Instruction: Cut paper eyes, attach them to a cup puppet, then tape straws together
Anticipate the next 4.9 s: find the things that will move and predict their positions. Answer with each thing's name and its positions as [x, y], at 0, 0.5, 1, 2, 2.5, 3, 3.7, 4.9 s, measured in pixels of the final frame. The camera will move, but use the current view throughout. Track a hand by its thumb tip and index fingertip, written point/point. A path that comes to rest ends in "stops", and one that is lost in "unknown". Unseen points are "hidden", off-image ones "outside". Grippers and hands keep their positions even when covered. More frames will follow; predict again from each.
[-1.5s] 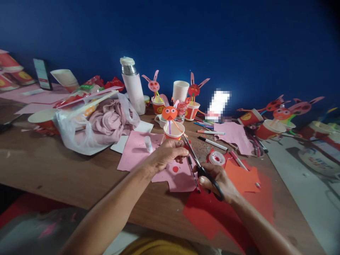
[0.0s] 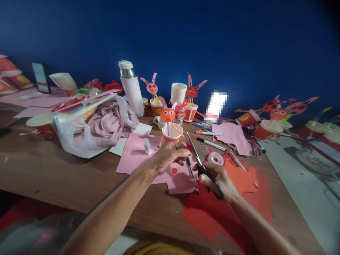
left hand: [191, 152]/[187, 155] [189, 149]/[186, 151] [187, 148]/[186, 150] [185, 148]/[185, 151] [186, 149]/[186, 152] [186, 149]/[187, 152] [188, 151]/[187, 155] [184, 157]/[184, 158]
right hand: [198, 177]/[196, 173] [198, 176]/[196, 172] [198, 176]/[196, 172] [198, 176]/[194, 173] [198, 177]/[194, 173] [198, 176]/[195, 172] [198, 177]/[195, 174] [200, 182]/[197, 180]

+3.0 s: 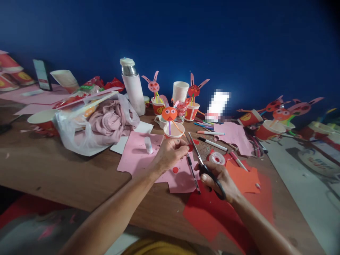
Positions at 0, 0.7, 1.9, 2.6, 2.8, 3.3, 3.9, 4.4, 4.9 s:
black-handled scissors: [203, 167] [203, 167] [202, 170] [203, 170] [208, 166] [220, 153] [208, 166] stops
left hand: [188, 148]/[189, 152] [190, 150]/[189, 155] [186, 156]/[186, 157] [187, 156]/[188, 157] [191, 153]/[189, 155] [192, 145]/[195, 149] [193, 145]/[192, 151] [195, 147]/[195, 154] [195, 148]/[194, 155]
right hand: [200, 176]/[197, 172] [201, 177]/[197, 174] [202, 182]/[198, 180] [201, 183]/[198, 178] [205, 178]/[198, 171] [218, 159]/[208, 156] [207, 175]/[196, 168] [205, 176]/[194, 168] [204, 176]/[195, 169]

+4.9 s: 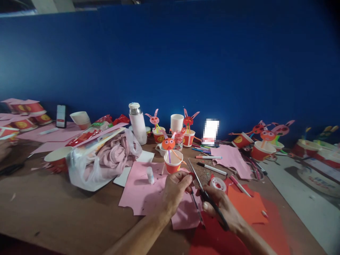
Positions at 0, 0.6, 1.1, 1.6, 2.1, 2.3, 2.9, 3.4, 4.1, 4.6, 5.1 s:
black-handled scissors: [204, 193] [211, 185] [215, 177] [214, 180] [224, 178] [243, 187] [250, 153] [273, 176] [295, 213] [299, 218] [299, 218]
small red paper cutout: [192, 176] [189, 173] [189, 169] [190, 172] [183, 165] [182, 167] hidden hidden [227, 226] [205, 205] [189, 190]
left hand: [193, 176]/[193, 183] [189, 173]/[193, 177] [184, 171]/[192, 170] [192, 172]/[193, 173] [186, 168]/[184, 172] [182, 167]/[184, 171] [233, 244]/outside [226, 245]/[232, 247] [223, 220]/[224, 234] unknown
right hand: [203, 205]/[196, 198] [209, 191]/[203, 187] [212, 182]/[208, 177] [208, 185]/[206, 181] [221, 190]/[221, 173] [237, 193]/[238, 179] [244, 156]/[245, 153] [266, 178]/[272, 177] [293, 209]/[294, 204] [211, 193]/[209, 190] [199, 190]/[195, 187]

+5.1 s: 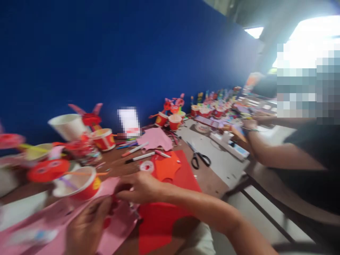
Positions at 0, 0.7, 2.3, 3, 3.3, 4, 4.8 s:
small red paper cutout: [112, 201] [107, 197] [103, 222] [107, 221] [107, 221] [107, 221] hidden
thin black pen: [127, 205] [127, 205] [127, 205] [145, 138] [168, 126] [151, 158] [132, 194]
left hand: [111, 197]/[113, 199] [91, 194]/[104, 199] [87, 237]/[96, 235] [96, 212]/[103, 204] [93, 216]/[103, 208] outside [105, 222]/[112, 220]
right hand: [118, 196]/[114, 196] [120, 189]/[123, 192] [132, 184]/[141, 187] [149, 151]/[148, 153] [166, 133]/[169, 138] unknown

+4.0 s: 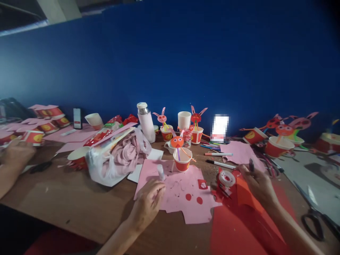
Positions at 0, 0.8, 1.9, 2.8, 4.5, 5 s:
thin black pen: [253, 176] [218, 194] [229, 165] [227, 191] [214, 206] [224, 199]
left hand: [162, 188]/[167, 190] [195, 198]/[198, 200] [201, 201]/[202, 206] [208, 223]/[200, 204] unknown

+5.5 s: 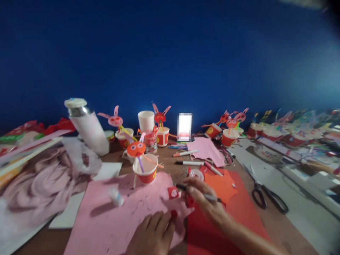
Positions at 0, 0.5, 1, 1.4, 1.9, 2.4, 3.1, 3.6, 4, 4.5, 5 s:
thin black pen: [198, 193] [198, 195] [197, 200] [205, 202] [207, 191] stops
white marker: [191, 163] [191, 163] [191, 163] [191, 163] [191, 163] [191, 163] [187, 159] [185, 191] [184, 205] [200, 219] [252, 162]
black marker cap: [178, 163] [178, 163] [178, 163] [178, 163] [178, 163] [178, 163] [178, 157] [171, 193] [171, 209] [166, 230] [164, 240]
left hand: [174, 244]/[175, 223] outside/[176, 231] outside/[176, 230] outside/[176, 223] [175, 254]/[177, 222] [175, 254]/[178, 223] [177, 251]/[179, 226] [165, 232]/[172, 235] [168, 220]/[163, 211] [171, 229]/[174, 234] [169, 244]/outside
right hand: [191, 189]/[184, 186] [182, 197]/[185, 202] [177, 204]/[176, 202] [186, 193]/[182, 191] [215, 173]/[202, 162] [210, 169]/[205, 170] [193, 164]/[191, 161] [189, 193]/[188, 192] [191, 203]/[187, 203] [181, 234]/[173, 226] [228, 163]/[221, 180]

